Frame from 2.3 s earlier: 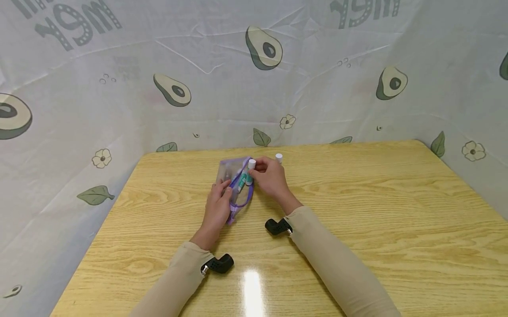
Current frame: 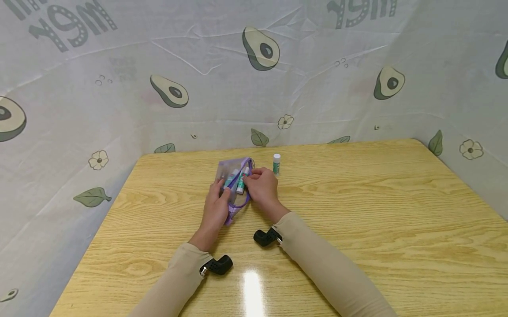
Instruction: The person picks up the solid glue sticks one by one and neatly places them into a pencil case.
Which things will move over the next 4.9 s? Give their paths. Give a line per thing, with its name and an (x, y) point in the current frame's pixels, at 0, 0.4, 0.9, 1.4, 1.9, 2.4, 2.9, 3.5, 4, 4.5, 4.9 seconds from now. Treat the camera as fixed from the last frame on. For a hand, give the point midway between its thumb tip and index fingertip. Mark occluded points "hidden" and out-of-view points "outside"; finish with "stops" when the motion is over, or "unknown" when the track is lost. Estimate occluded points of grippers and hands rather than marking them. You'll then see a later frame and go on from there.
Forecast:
right hand: (252, 174) (252, 174) (252, 172) (250, 161) (251, 153) (252, 149) (251, 150) (255, 147) (262, 142) (277, 133) (284, 131)

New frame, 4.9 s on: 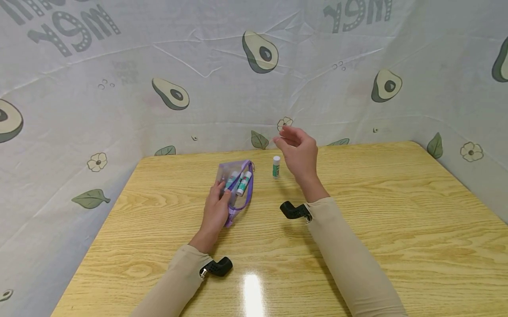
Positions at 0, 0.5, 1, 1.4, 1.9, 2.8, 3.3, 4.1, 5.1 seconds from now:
green and white glue stick: (276, 167) (276, 167) (276, 167) (276, 167) (276, 167) (276, 165) (272, 164) (269, 167) (263, 169)
right hand: (282, 132) (283, 133) (279, 144) (277, 156) (279, 161) (280, 159) (278, 158) (277, 159) (271, 163)

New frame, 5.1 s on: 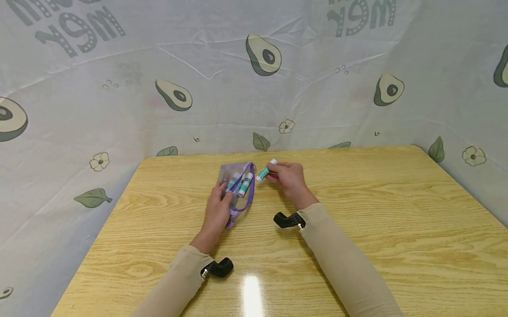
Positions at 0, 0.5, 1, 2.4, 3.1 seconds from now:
green and white glue stick: (266, 171) (253, 179) (248, 180) (241, 185) (240, 186)
right hand: (273, 165) (261, 173) (258, 175) (252, 177) (254, 176)

